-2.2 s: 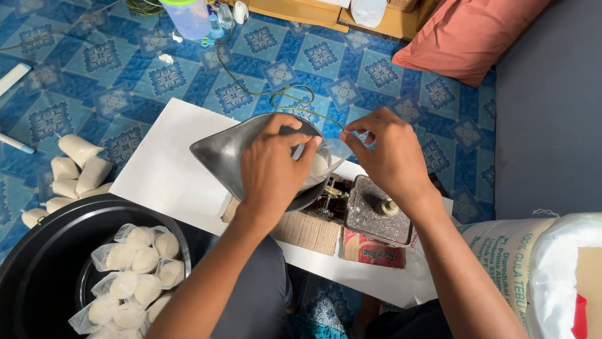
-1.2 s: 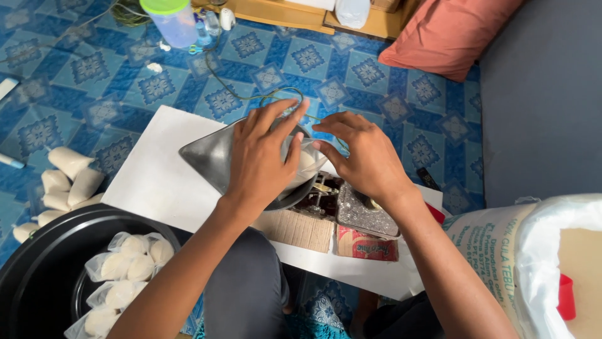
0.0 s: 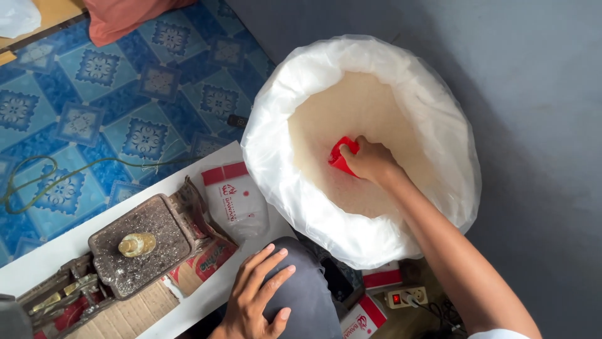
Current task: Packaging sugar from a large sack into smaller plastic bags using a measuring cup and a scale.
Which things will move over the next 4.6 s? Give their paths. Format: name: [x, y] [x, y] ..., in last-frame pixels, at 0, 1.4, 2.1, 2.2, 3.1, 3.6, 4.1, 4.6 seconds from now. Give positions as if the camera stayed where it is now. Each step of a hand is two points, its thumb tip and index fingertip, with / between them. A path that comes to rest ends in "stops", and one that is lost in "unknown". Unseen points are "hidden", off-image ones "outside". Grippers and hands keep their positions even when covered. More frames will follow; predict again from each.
red plastic measuring cup: [344, 156] [336, 131] outside outside outside outside outside outside
left hand: [289, 306]/[293, 267] [282, 308]/[286, 268] [243, 303]/[237, 286] [242, 300]/[233, 288] [206, 329]/[205, 321] [7, 327]/outside outside outside
right hand: [345, 149]/[359, 145] [365, 119]/[342, 120] [125, 174]/[115, 167] [75, 188]/[81, 177] outside outside outside outside

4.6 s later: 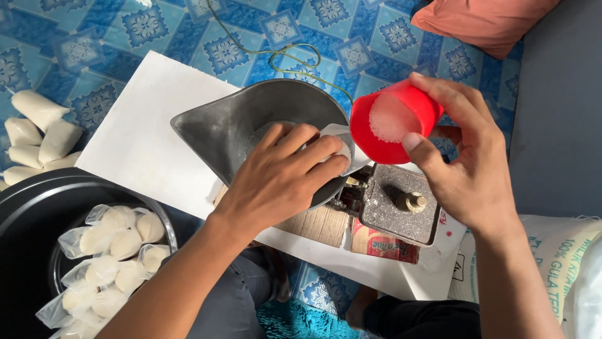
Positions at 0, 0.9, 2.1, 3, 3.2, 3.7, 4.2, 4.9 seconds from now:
red plastic measuring cup: [394, 122] [396, 114] [393, 109] [392, 110] [395, 113] [403, 110] [402, 110] [393, 107]
left hand: [329, 164]/[339, 158] [328, 163]/[341, 164] [326, 165]/[336, 168] [326, 164]/[336, 166] [329, 164]/[337, 166] [342, 167]/[346, 157] [341, 168]/[346, 158] [335, 160]/[340, 156]
right hand: [408, 144]/[414, 82] [394, 155]/[408, 83] [381, 163]/[398, 88] [385, 155]/[403, 81] [415, 136]/[421, 71] [434, 135]/[434, 68] [421, 137]/[432, 70] [388, 156]/[409, 81]

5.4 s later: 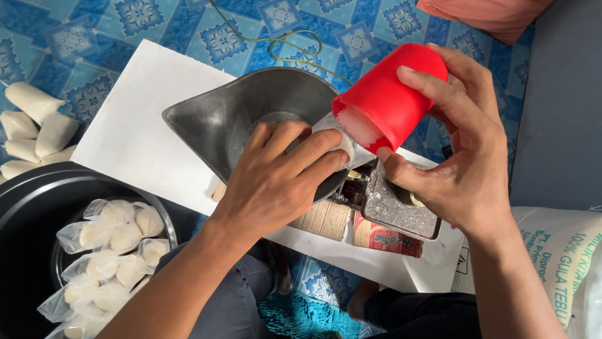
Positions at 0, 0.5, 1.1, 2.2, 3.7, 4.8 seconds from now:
red plastic measuring cup: [390, 99] [390, 98] [393, 101] [394, 100] [387, 97] [415, 95]
small clear plastic bag of sugar: [338, 144] [337, 144] [337, 142] [336, 143] [326, 148] [326, 148]
left hand: [325, 157]/[340, 152] [327, 158]/[341, 149] [323, 157]/[342, 151] [323, 154]/[338, 148] [294, 125]/[278, 80] [288, 126]/[275, 83]
right hand: [381, 157]/[401, 73] [380, 157]/[398, 77] [407, 139]/[427, 62] [409, 139]/[427, 61] [379, 158]/[397, 78] [445, 123]/[451, 51]

